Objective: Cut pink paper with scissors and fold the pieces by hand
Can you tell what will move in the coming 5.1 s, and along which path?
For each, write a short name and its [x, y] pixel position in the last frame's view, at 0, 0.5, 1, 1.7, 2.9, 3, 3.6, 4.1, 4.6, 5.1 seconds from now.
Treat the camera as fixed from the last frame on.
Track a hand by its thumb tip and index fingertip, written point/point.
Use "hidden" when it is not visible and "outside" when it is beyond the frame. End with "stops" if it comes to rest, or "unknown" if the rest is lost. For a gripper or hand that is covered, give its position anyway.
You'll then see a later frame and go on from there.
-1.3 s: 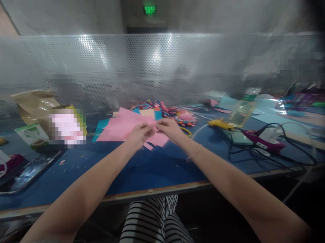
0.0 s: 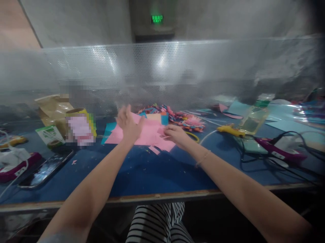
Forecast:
left hand: [145, 119]/[134, 108] [109, 119]/[95, 109] [153, 124]/[153, 124] [161, 129]/[159, 133] [163, 129]/[163, 133] [163, 129]/[162, 133] [161, 129]/[162, 131] [159, 129]/[160, 130] [159, 129]/[159, 131] [160, 129]/[158, 132]
right hand: [163, 132]/[165, 132] [164, 132]/[165, 133] [163, 132]/[164, 132] [163, 132]/[163, 134] [164, 131]/[163, 132] [165, 131]/[163, 132] [167, 132]/[160, 131] [167, 132]/[159, 131] [167, 135]/[160, 133] [170, 130]/[167, 130]

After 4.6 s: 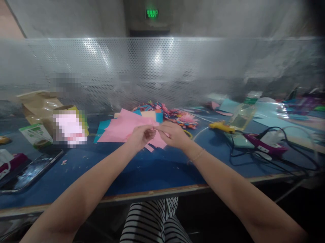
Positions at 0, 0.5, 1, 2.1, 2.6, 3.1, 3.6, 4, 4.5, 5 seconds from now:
right hand: [161, 132]/[153, 131] [163, 127]/[161, 127] [155, 130]/[154, 129] [157, 128]/[157, 128] [157, 129]/[157, 128] [157, 131]/[157, 131] [156, 131]/[157, 130] [157, 130]/[156, 131] [157, 131]/[151, 130] [160, 132]/[152, 131]

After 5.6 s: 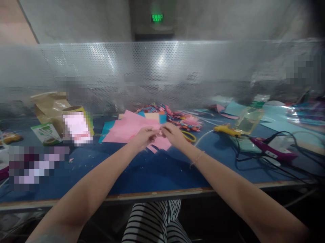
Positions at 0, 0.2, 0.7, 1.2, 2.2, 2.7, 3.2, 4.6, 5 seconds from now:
small folded pink paper strip: [159, 132] [156, 132] [158, 130] [159, 131] [160, 128] [161, 127] [159, 127] [154, 129] [147, 127]
left hand: [160, 131]/[158, 133] [158, 129]/[158, 133] [159, 130]/[158, 134] [159, 133]/[153, 139] [158, 130]/[159, 128] [159, 129]/[161, 127] [160, 127]/[162, 126] [159, 132]/[155, 129] [145, 131]/[147, 126]
right hand: [162, 128]/[161, 132] [162, 127]/[159, 131] [161, 130]/[162, 131] [159, 131]/[159, 131] [161, 131]/[158, 132] [159, 130]/[157, 130] [159, 128]/[161, 129] [157, 133]/[156, 131] [157, 133]/[155, 131]

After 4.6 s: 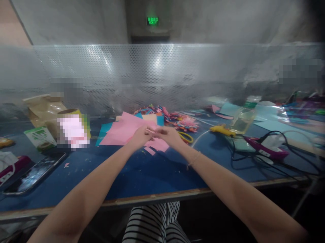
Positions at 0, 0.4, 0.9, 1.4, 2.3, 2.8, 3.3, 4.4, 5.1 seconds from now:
small folded pink paper strip: [152, 131] [145, 129] hidden hidden hidden hidden hidden hidden hidden
small pink paper piece: hidden hidden [163, 138] [158, 139] [155, 133] [154, 132] [154, 136] [151, 132] [155, 131]
left hand: [157, 134]/[153, 131] [143, 133]/[145, 128] [126, 134]/[129, 134] [152, 147]/[155, 145] [152, 130]/[151, 134] [153, 130]/[149, 131] [156, 135]/[155, 134] [151, 127]/[151, 129] [152, 132]/[153, 127]
right hand: [155, 134]/[154, 133] [155, 135]/[153, 133] [163, 139]/[165, 138] [161, 139]/[163, 137] [160, 129]/[160, 123] [162, 129]/[158, 123] [156, 133]/[158, 133] [156, 135]/[148, 131] [155, 133]/[154, 125]

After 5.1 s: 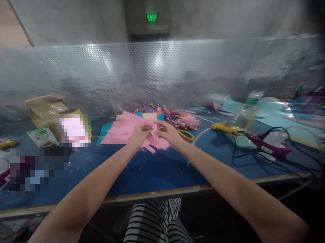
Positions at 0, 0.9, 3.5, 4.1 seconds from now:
pink paper sheet: [159, 142] [155, 134] [150, 133] [143, 132]
scissors with red and yellow handles: [185, 135] [185, 135] [171, 131] [161, 135]
left hand: [152, 130]/[152, 126] [150, 128]/[147, 126] [142, 122]/[143, 122] [136, 116]/[137, 116]
right hand: [155, 131]/[154, 124] [159, 127]/[155, 122] [164, 128]/[164, 134] [154, 134]/[157, 138]

